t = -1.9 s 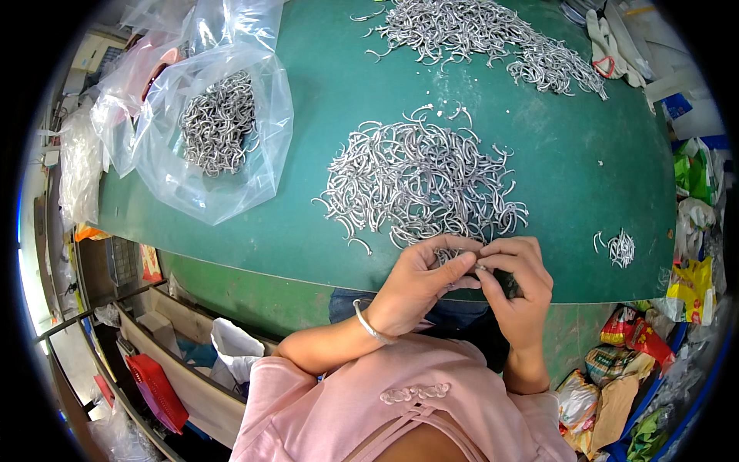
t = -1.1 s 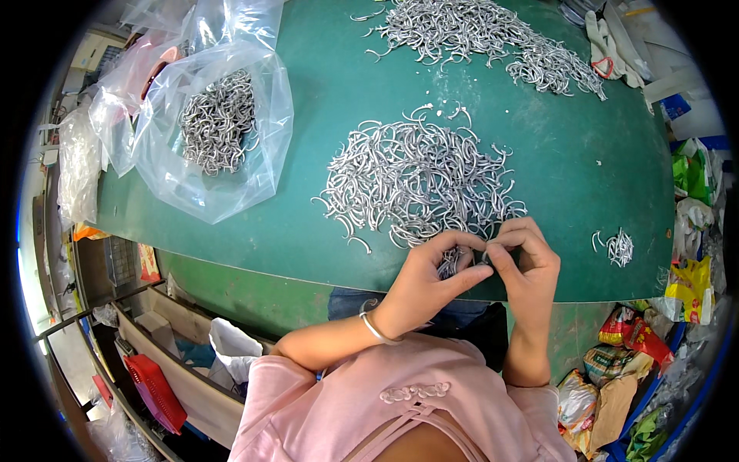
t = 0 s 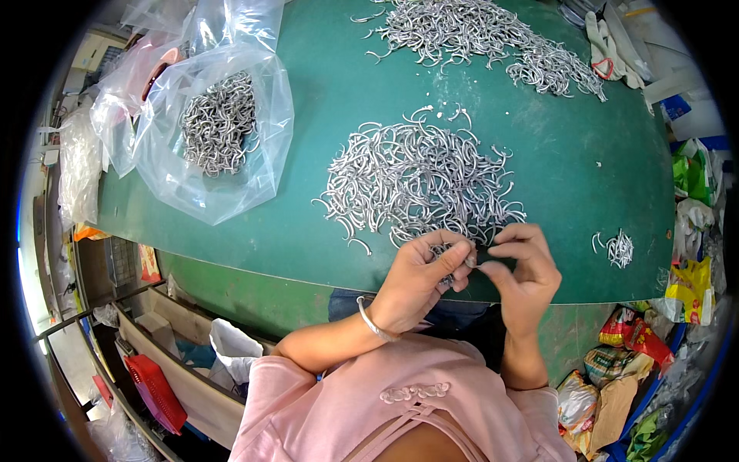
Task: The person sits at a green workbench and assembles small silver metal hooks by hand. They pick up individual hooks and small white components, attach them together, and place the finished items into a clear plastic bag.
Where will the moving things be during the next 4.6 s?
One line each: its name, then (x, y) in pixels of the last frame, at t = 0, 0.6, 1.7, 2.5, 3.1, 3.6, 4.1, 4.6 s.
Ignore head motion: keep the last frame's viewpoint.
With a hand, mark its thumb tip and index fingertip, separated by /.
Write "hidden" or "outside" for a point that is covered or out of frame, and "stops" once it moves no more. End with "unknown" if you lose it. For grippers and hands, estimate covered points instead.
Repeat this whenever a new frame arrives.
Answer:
bunch of silver hooks: (442, 260) (441, 255) (439, 252) (430, 246) (415, 246) (416, 252) (423, 258) (412, 255)
left hand: (459, 244)/(472, 243) (463, 244)/(474, 248) (473, 256)/(476, 240) (453, 236)/(465, 230) (442, 238)/(452, 246) (444, 244)/(459, 247) (439, 242)/(455, 243) (435, 241)/(451, 235)
right hand: (479, 256)/(492, 243) (492, 260)/(497, 253) (473, 259)/(481, 245) (492, 191)/(499, 183) (504, 199)/(509, 196) (489, 217)/(489, 207) (480, 196)/(482, 165) (508, 226)/(511, 220)

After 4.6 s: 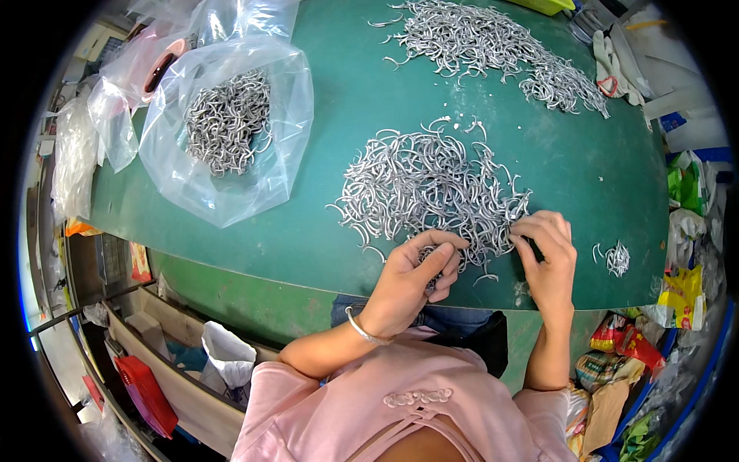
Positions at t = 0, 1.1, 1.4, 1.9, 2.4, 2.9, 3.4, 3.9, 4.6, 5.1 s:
bunch of silver hooks: (428, 263) (438, 263) (444, 263) (437, 260) (435, 255) (454, 278) (452, 265) (451, 260) (457, 267) (446, 261)
curved silver hook: hidden (502, 210) (521, 229) (476, 258) hidden hidden hidden hidden hidden hidden
curved silver hook: hidden hidden hidden hidden (511, 218) (484, 266) hidden hidden hidden hidden
curved silver hook: hidden hidden hidden hidden hidden hidden (504, 200) (490, 260) (504, 256) hidden
left hand: (452, 250)/(466, 244) (463, 252)/(475, 252) (473, 261)/(483, 256) (469, 260)/(469, 259) (456, 250)/(466, 242) (476, 260)/(487, 265) (468, 258)/(481, 251) (474, 253)/(479, 255) (483, 261)/(493, 253) (471, 250)/(478, 248)
right hand: (518, 236)/(521, 230) (505, 216)/(509, 207) (525, 230)/(525, 224) (510, 233)/(514, 223) (514, 226)/(514, 218) (483, 270)/(484, 264) (514, 204)/(516, 194) (487, 263)/(495, 252) (499, 263)/(505, 252) (527, 221)/(532, 213)

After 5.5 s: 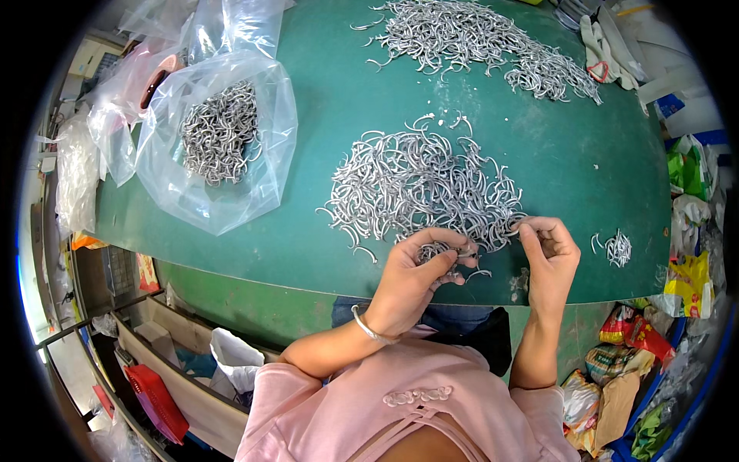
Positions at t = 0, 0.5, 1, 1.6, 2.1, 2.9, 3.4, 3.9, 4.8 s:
bunch of silver hooks: (432, 253) (447, 259) (418, 154) (430, 46) (428, 281) (435, 263) (267, 283) hidden hidden
curved silver hook: (518, 222) (489, 247) (457, 140) hidden hidden hidden hidden hidden hidden
curved silver hook: hidden hidden hidden hidden hidden (481, 259) (299, 257) hidden hidden
left hand: (456, 252)/(463, 241) (476, 254)/(480, 251) (454, 135)/(453, 146) (447, 14)/(449, 21) (450, 257)/(459, 266) (470, 261)/(476, 249) (274, 269)/(282, 259) (129, 456)/(131, 456) unknown
right hand: (521, 225)/(522, 224) (502, 241)/(507, 238) (521, 227)/(521, 221) (523, 228)/(521, 225) (512, 218)/(517, 204) (490, 256)/(484, 246) (456, 251)/(454, 243) (383, 290)/(381, 267) (377, 292)/(376, 287)

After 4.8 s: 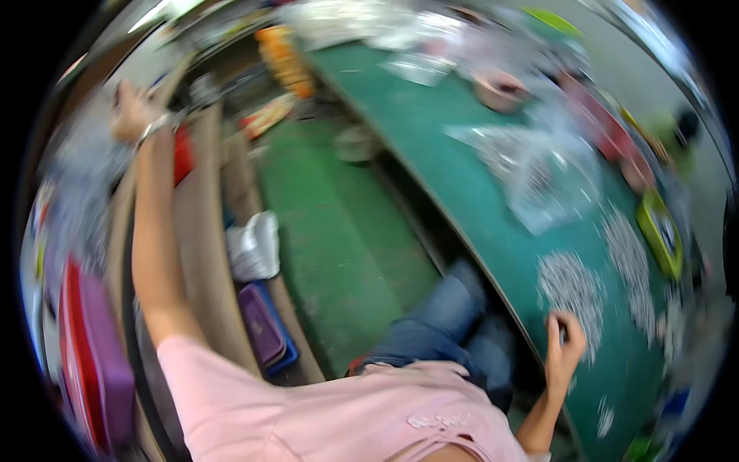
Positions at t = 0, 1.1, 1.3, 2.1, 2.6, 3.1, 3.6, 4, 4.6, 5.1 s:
curved silver hook: hidden hidden hidden (608, 357) (610, 378) (611, 400) stops
curved silver hook: hidden hidden hidden hidden hidden hidden hidden (601, 372) (592, 379) (578, 363)
left hand: (118, 90)/(118, 93) (580, 360)/(578, 364) (581, 361)/(578, 363) (581, 337)/(578, 345) (580, 343)/(582, 350) (577, 351)/(577, 357) (576, 355)/(577, 359) (578, 365)/(576, 368) (581, 358)/(579, 364) (579, 353)/(576, 361)
right hand: (552, 320)/(551, 318) (593, 360)/(598, 361) (589, 366)/(596, 366) (613, 364)/(614, 364) (602, 401)/(609, 400) (590, 379)/(597, 375) (586, 388)/(598, 379) (576, 377)/(591, 371) (587, 387)/(593, 387) (585, 382)/(594, 379)

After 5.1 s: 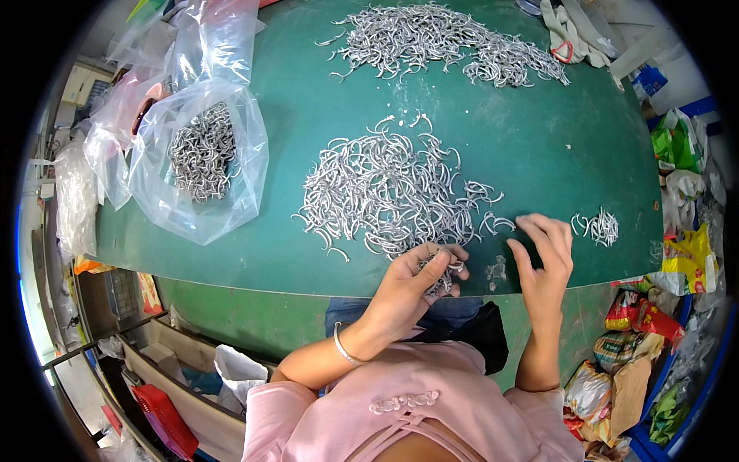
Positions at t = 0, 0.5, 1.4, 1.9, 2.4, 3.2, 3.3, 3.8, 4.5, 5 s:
bunch of silver hooks: (438, 275) (438, 266) (437, 269) (427, 267) (424, 263) (435, 273) (434, 268) (434, 271) (431, 271) (426, 268)
curved silver hook: (503, 221) (483, 251) (466, 270) hidden hidden hidden hidden hidden hidden hidden
curved silver hook: hidden hidden hidden hidden (488, 235) (488, 229) (485, 232) (461, 254) hidden hidden
curved silver hook: hidden hidden hidden hidden hidden (495, 199) (495, 199) (498, 199) (465, 254) hidden
left hand: (446, 251)/(457, 256) (457, 257)/(469, 251) (456, 262)/(463, 263) (448, 255)/(458, 254) (454, 265)/(442, 267) (448, 254)/(459, 255) (453, 257)/(465, 248) (445, 246)/(458, 251) (449, 250)/(463, 246) (435, 244)/(448, 251)
right hand: (509, 245)/(517, 234) (498, 259)/(500, 257) (475, 271)/(476, 263) (506, 228)/(507, 221) (509, 238)/(512, 226) (500, 240)/(504, 233) (491, 251)/(495, 244) (509, 206)/(514, 193) (477, 261)/(481, 253) (489, 211)/(492, 205)

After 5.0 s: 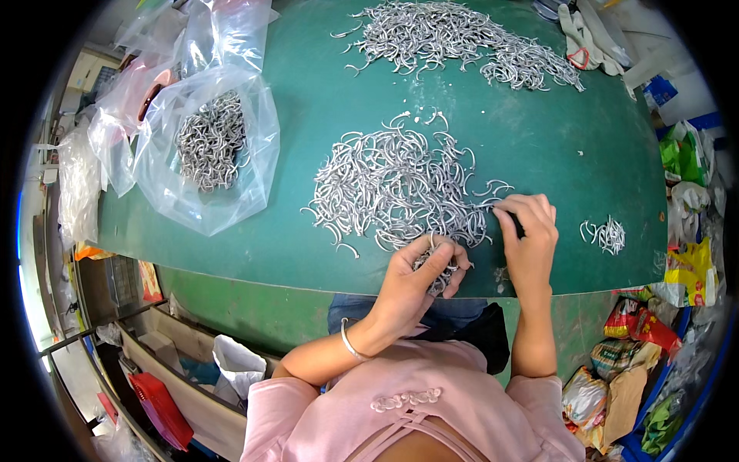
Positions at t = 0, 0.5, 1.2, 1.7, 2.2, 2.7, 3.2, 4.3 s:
curved silver hook: (490, 206) (484, 247) hidden hidden hidden hidden hidden hidden
curved silver hook: hidden hidden (500, 210) (481, 247) hidden hidden hidden hidden
curved silver hook: hidden hidden hidden hidden (500, 226) (466, 254) (479, 242) hidden
left hand: (446, 244)/(459, 252) (455, 249)/(472, 245) (456, 254)/(463, 250) (464, 253)/(469, 247) (457, 252)/(464, 248) (459, 253)/(470, 257) (457, 251)/(469, 240) (456, 253)/(462, 254)
right hand: (499, 213)/(503, 207) (490, 259)/(492, 252) (517, 217)/(520, 213) (493, 254)/(496, 251) (513, 224)/(520, 215) (477, 274)/(476, 261) (495, 227)/(497, 219) (488, 251)/(492, 243)

